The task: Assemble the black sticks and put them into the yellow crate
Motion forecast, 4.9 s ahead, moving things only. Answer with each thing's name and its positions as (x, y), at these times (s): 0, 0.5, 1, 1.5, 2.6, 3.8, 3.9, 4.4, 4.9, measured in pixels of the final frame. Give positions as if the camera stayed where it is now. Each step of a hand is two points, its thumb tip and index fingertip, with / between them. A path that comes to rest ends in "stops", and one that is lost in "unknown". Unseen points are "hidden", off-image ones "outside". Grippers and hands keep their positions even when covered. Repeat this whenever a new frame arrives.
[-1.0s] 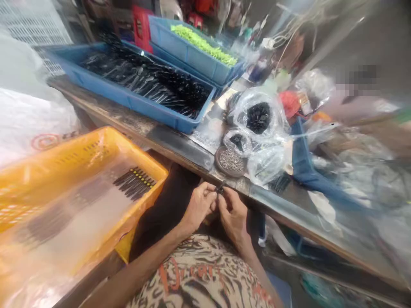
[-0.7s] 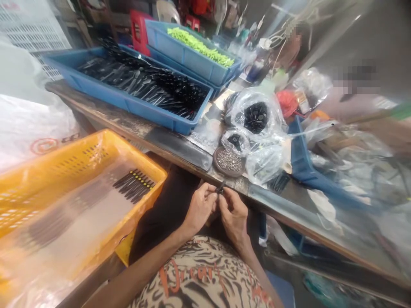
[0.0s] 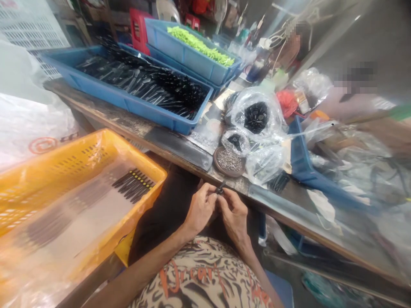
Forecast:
black stick with green button: (219, 190) (218, 191) (217, 190) (218, 190) (217, 190) (216, 190) (216, 191) (218, 189) (232, 192)
left hand: (217, 195)/(218, 195) (216, 196)/(218, 195) (216, 194)/(217, 194) (216, 194)/(218, 193) (216, 194)/(216, 194) (215, 194)/(215, 194) (215, 193)/(215, 193) (217, 194)/(217, 193) (234, 197)/(231, 196)
right hand: (220, 196)/(219, 190) (220, 197)/(217, 191) (219, 196)/(216, 190) (219, 196)/(216, 191) (218, 196)/(214, 193) (215, 197)/(212, 196) (216, 197)/(212, 196) (218, 198)/(214, 196) (232, 199)/(227, 196)

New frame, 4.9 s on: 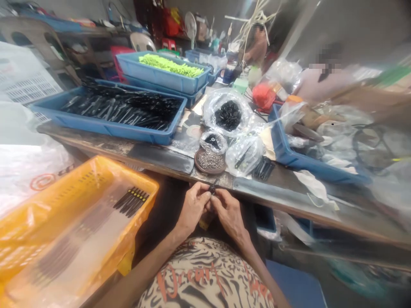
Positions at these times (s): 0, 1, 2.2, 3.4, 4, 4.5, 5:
black stick with green button: (213, 189) (217, 189) (212, 190) (203, 182) (203, 167) stops
left hand: (213, 193)/(212, 192) (216, 195)/(217, 193) (212, 194)/(211, 193) (205, 167)/(203, 165) (205, 161)/(200, 158) stops
right hand: (213, 196)/(210, 194) (217, 195)/(217, 188) (216, 194)/(212, 191) (203, 159)/(216, 170) (215, 146)/(213, 162) (219, 146)/(214, 160) (224, 148)/(216, 163)

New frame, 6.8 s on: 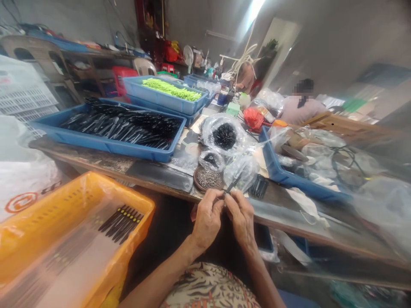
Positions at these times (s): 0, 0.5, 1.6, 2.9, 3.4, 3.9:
black stick with green button: (229, 189) (233, 195) (228, 195) (212, 205) stops
left hand: (222, 200)/(227, 197) (229, 204)/(233, 201) (228, 202)/(229, 201) (215, 196)/(212, 193) (215, 198)/(213, 193) (214, 199)/(212, 196)
right hand: (227, 196)/(225, 201) (235, 197)/(234, 209) (233, 197)/(232, 208) (211, 216)/(211, 223) (213, 216)/(218, 224) (212, 214)/(218, 223)

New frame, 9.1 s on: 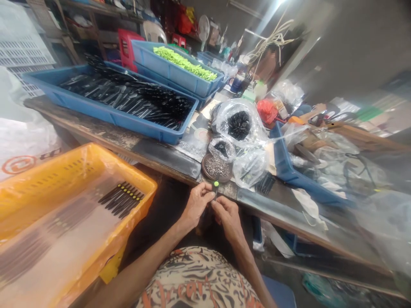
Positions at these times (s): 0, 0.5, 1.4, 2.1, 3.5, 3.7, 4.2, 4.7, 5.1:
right hand: (212, 200)/(218, 211) (212, 200)/(217, 211) (210, 200)/(215, 211) (211, 201)/(216, 212) (214, 204)/(218, 215) (213, 205)/(220, 216) (217, 209)/(225, 218) (217, 207)/(218, 215) (223, 200)/(222, 199)

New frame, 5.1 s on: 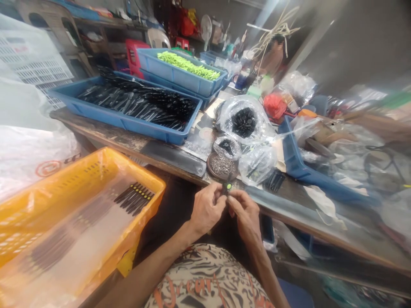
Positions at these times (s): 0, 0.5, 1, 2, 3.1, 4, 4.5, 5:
black stick with green button: (226, 195) (234, 190) (234, 191) (232, 195) (226, 199) (209, 201) (143, 189) (118, 197)
left hand: (224, 197)/(226, 194) (228, 200)/(233, 193) (226, 202)/(230, 202) (226, 207)/(227, 205) (228, 197)/(223, 194) (207, 199)/(214, 191) (144, 184)/(147, 182) (121, 198)/(125, 194)
right hand: (228, 197)/(228, 196) (234, 194)/(238, 191) (235, 197)/(236, 195) (236, 200)/(232, 196) (229, 205)/(232, 212) (210, 206)/(209, 204) (151, 195)/(154, 199) (142, 205)/(141, 206)

